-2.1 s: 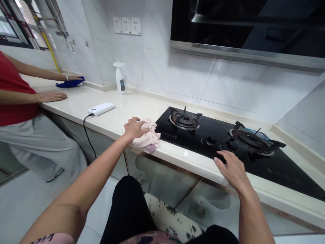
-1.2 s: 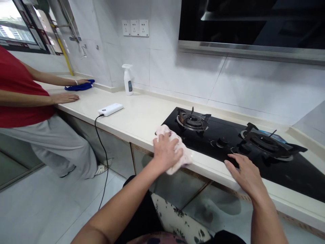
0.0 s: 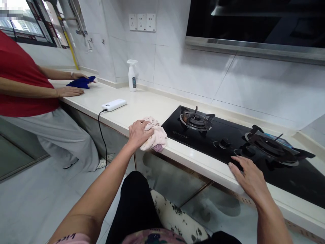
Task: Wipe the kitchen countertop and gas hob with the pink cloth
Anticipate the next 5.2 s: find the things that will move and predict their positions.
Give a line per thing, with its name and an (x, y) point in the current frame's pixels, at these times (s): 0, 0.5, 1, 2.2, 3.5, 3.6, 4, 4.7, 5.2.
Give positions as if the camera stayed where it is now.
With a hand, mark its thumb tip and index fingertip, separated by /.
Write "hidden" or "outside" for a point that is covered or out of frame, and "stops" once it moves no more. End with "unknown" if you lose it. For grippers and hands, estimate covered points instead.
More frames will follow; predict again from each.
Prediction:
pink cloth: (152, 134) (140, 128) (176, 151) (143, 138) (148, 142) (141, 138) (157, 146) (208, 168) (185, 147)
left hand: (152, 129)/(151, 124) (139, 123)/(138, 119) (181, 156)/(179, 148) (142, 140)/(141, 131) (147, 147)/(145, 138) (141, 143)/(140, 133) (156, 149)/(155, 139) (212, 176)/(213, 161) (189, 149)/(194, 134)

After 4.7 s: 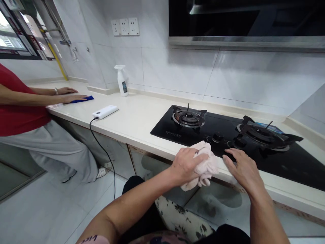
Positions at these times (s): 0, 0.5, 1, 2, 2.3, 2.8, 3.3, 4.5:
pink cloth: (202, 165) (178, 147) (187, 152) (161, 152) (133, 142) (177, 160) (196, 167) (167, 156)
left hand: (207, 172)/(207, 157) (182, 148)/(185, 133) (200, 160)/(196, 143) (159, 165)/(163, 153) (135, 153)/(137, 141) (184, 176)/(183, 157) (195, 182)/(198, 165) (173, 160)/(171, 144)

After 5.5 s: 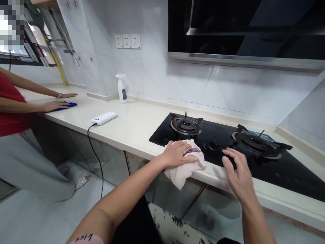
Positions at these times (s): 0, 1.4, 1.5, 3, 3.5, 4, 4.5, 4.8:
pink cloth: (184, 163) (220, 176) (240, 184) (274, 199) (175, 160) (197, 170) (292, 206) (306, 175)
left hand: (198, 159)/(194, 148) (167, 142)/(167, 140) (167, 142)/(167, 140) (168, 137)/(166, 138) stops
right hand: (221, 158)/(220, 151) (220, 172)/(221, 162) (240, 180)/(241, 169) (272, 199)/(281, 190) (172, 169)/(170, 153) (196, 179)/(196, 169) (299, 214)/(301, 203) (315, 170)/outside

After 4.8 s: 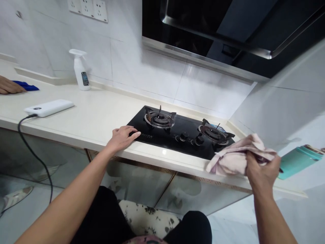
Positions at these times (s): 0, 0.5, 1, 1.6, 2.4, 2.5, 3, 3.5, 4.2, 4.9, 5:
pink cloth: (241, 156) (209, 149) (209, 148) (182, 129) (174, 133) (171, 134) (171, 137) (176, 136) (183, 128) (188, 134) (187, 129)
left hand: (139, 132)/(138, 133) (141, 134)/(139, 133) (141, 136)/(139, 133) stops
right hand: (245, 151)/(261, 150) (208, 145)/(212, 142) (208, 143)/(208, 139) (179, 125)/(181, 124) (171, 134)/(172, 134) (167, 136)/(168, 137) (169, 134)/(168, 134) (176, 131)/(175, 132) (181, 129)/(179, 125) (187, 137)/(186, 131) (184, 130)/(186, 126)

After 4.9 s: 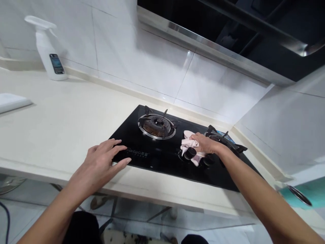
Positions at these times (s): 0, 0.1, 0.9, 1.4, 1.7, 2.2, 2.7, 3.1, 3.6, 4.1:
pink cloth: (192, 146) (191, 138) (165, 161) (223, 179) (220, 158) (207, 150) (205, 151) (208, 144) (214, 155) (226, 188)
right hand: (192, 149)/(189, 140) (188, 140)/(189, 134) (161, 168)/(164, 161) (223, 182)/(221, 176) (218, 159)/(217, 156) (205, 152)/(203, 148) (202, 153)/(198, 146) (199, 139)/(200, 135) (206, 151)/(205, 148) (215, 176)/(216, 176)

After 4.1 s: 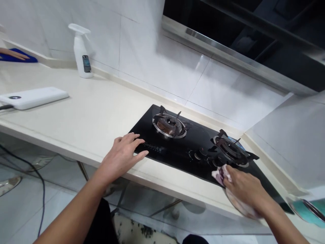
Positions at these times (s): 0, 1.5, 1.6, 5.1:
pink cloth: (234, 190) (133, 134) (134, 138) (102, 110)
left hand: (146, 151)/(144, 143) (136, 138)/(137, 127) (139, 141)/(139, 129) (114, 112)/(110, 104)
right hand: (223, 177)/(224, 178) (127, 147)/(134, 127) (142, 160)/(144, 142) unknown

